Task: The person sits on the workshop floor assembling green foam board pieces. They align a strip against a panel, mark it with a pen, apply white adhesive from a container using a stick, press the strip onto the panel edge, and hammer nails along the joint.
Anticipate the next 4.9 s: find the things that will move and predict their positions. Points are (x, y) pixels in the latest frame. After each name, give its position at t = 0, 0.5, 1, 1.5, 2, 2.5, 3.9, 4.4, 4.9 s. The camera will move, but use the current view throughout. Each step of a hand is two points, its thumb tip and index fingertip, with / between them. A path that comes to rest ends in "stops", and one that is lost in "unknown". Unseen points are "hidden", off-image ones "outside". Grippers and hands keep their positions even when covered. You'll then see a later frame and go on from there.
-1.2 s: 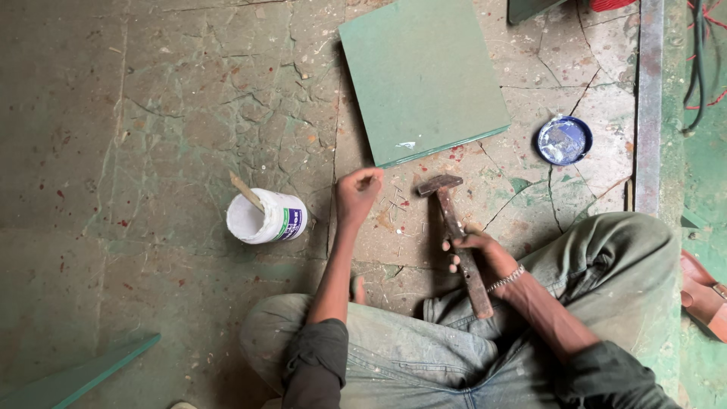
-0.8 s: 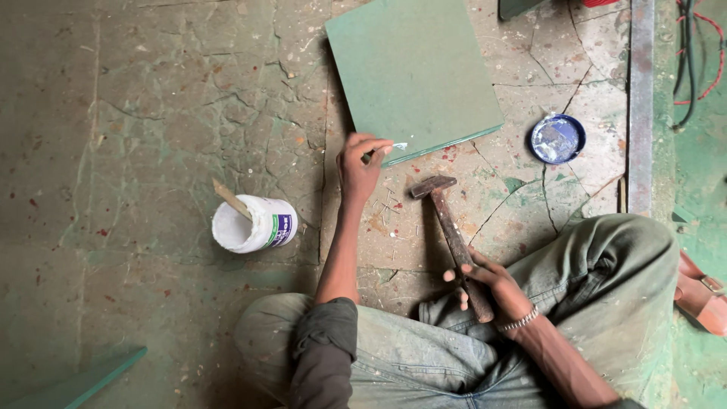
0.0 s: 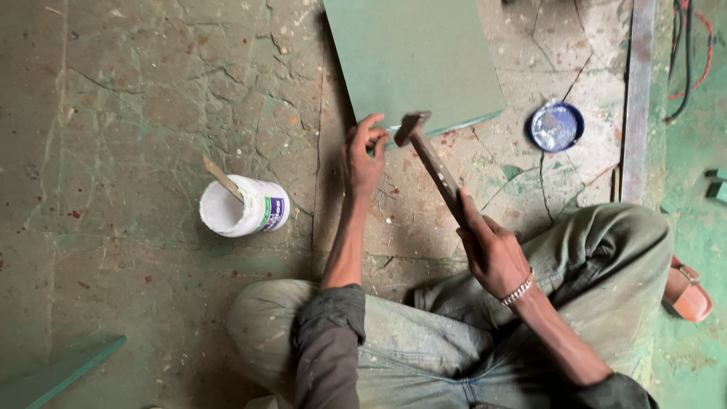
hammer with wooden handle: (444, 185) (437, 161) (426, 167) (440, 172) (463, 215) (456, 209) (460, 217) stops
left hand: (385, 137)/(379, 114) (388, 135)/(377, 116) (389, 135)/(374, 115) (392, 139)/(366, 100) (466, 124)/(469, 115) (395, 140)/(383, 119) (399, 154)/(378, 132) stops
right hand: (463, 236)/(467, 192) (454, 217)/(456, 174) (448, 218)/(445, 181) (460, 224)/(463, 187) (469, 251)/(475, 222) (455, 239)/(448, 230) (490, 129)/(507, 87) (496, 132)/(511, 94) (495, 127)/(498, 94)

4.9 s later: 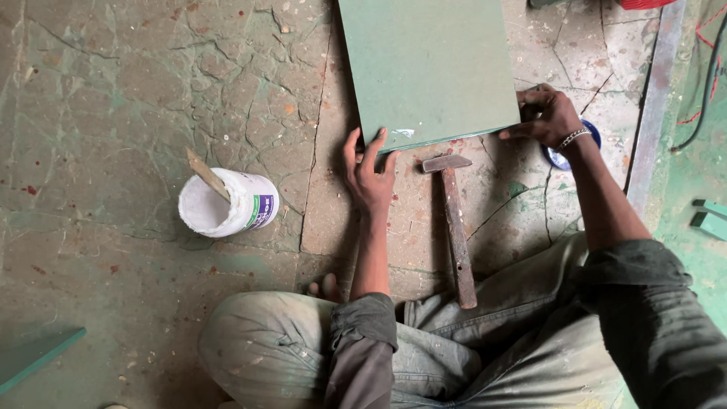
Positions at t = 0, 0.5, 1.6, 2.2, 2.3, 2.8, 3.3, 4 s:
hammer with wooden handle: (457, 228) (457, 228) (453, 224) (456, 186) (467, 189) (478, 201) (453, 185) (494, 193)
left hand: (398, 154)/(381, 132) (397, 154)/(383, 131) (371, 133)/(373, 122) (380, 77)/(351, 50) (378, 77)/(346, 54) (379, 78)/(352, 63) stops
right hand: (498, 137)/(505, 102) (502, 130)/(506, 99) (448, 228)/(435, 223) (460, 228)/(479, 201) (458, 227)/(480, 200) (463, 229)/(486, 205) (459, 219)/(477, 195) (480, 226)/(498, 199)

